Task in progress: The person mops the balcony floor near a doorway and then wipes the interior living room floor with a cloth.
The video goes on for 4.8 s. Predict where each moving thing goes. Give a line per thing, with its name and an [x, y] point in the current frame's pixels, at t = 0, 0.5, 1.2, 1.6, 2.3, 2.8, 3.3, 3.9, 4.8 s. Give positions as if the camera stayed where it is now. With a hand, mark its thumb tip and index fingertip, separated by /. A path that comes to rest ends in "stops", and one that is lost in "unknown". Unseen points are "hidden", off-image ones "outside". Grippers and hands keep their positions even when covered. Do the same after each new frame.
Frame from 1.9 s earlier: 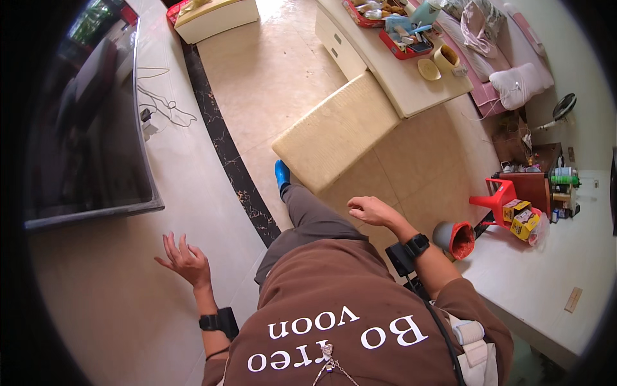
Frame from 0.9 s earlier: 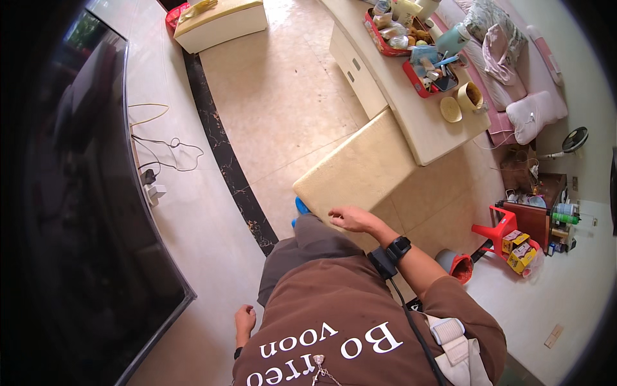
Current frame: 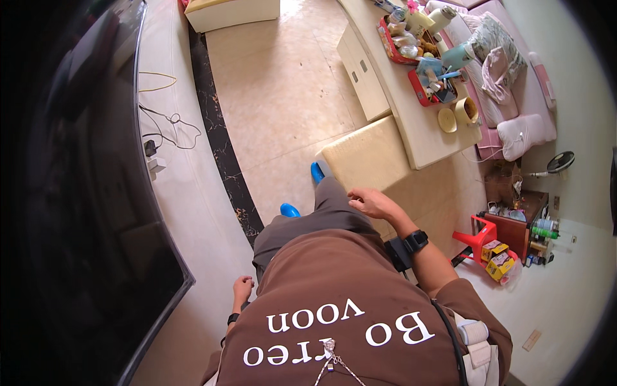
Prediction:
pair of yellow rubber gloves: outside outside outside outside outside outside outside outside [211, 3]
left hand: [250, 279]/[251, 277] [274, 271]/[276, 270] [284, 230]/[285, 228] [283, 222]/[285, 220] [267, 159]/[268, 160] [226, 76]/[228, 79] [205, 24]/[205, 28] outside outside/[194, 3]
right hand: [351, 199]/[350, 193] [389, 173]/[386, 171] [410, 139]/[406, 139] [407, 123]/[403, 122] [384, 90]/[382, 89] [324, 15]/[323, 19] outside outside outside

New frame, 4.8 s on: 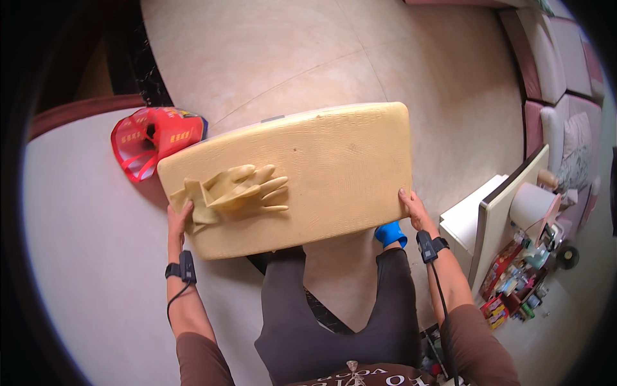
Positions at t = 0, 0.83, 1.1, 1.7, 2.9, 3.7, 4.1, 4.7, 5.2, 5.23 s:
cream padded bench: [289, 179] [391, 174] [405, 182] [429, 177] [451, 203] [460, 218] [476, 200] stops
pair of yellow rubber gloves: [231, 194] [313, 176] [337, 189] [377, 195] [438, 197] [441, 215] [455, 214] [500, 244] [495, 224] [495, 224]
left hand: [194, 200]/[188, 194] [275, 175]/[264, 173] [306, 189]/[282, 179] [358, 220]/[334, 203] [445, 216]/[437, 208] [455, 217]/[451, 215] [465, 225]/[463, 218] [524, 251]/[515, 238] [460, 222]/[462, 209] [451, 225]/[451, 213]
right hand: [404, 188]/[411, 186] [445, 206]/[460, 205] [447, 217]/[458, 223] [436, 226]/[443, 222] [451, 246]/[446, 244] [460, 254]/[461, 251] [454, 271]/[446, 264] [506, 258]/[503, 252] [460, 289]/[455, 290] [457, 296]/[451, 297]

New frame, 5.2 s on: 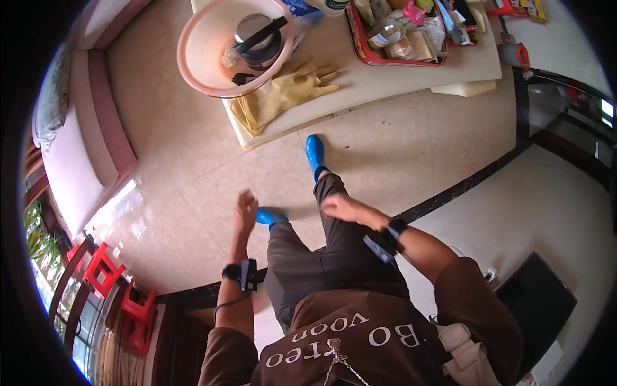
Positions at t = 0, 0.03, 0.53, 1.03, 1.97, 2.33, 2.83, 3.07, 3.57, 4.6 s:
white tissue: hidden hidden outside outside outside outside [284, 96] [311, 250] [327, 258] [315, 140]
left hand: [255, 199]/[247, 189] [256, 211]/[250, 202] [207, 288]/[209, 284] [210, 285]/[212, 280] [264, 292]/[264, 288] [282, 299]/[282, 296] [299, 234]/[291, 214] [314, 239]/[313, 222] [346, 252]/[342, 243] [306, 153]/[302, 148]
right hand: [324, 207]/[324, 211] [327, 216]/[327, 219] [274, 261]/[266, 256] [285, 258]/[285, 252] outside outside [320, 134]/[320, 124] [336, 231]/[334, 221] [336, 251]/[330, 244] [397, 137]/[392, 132]

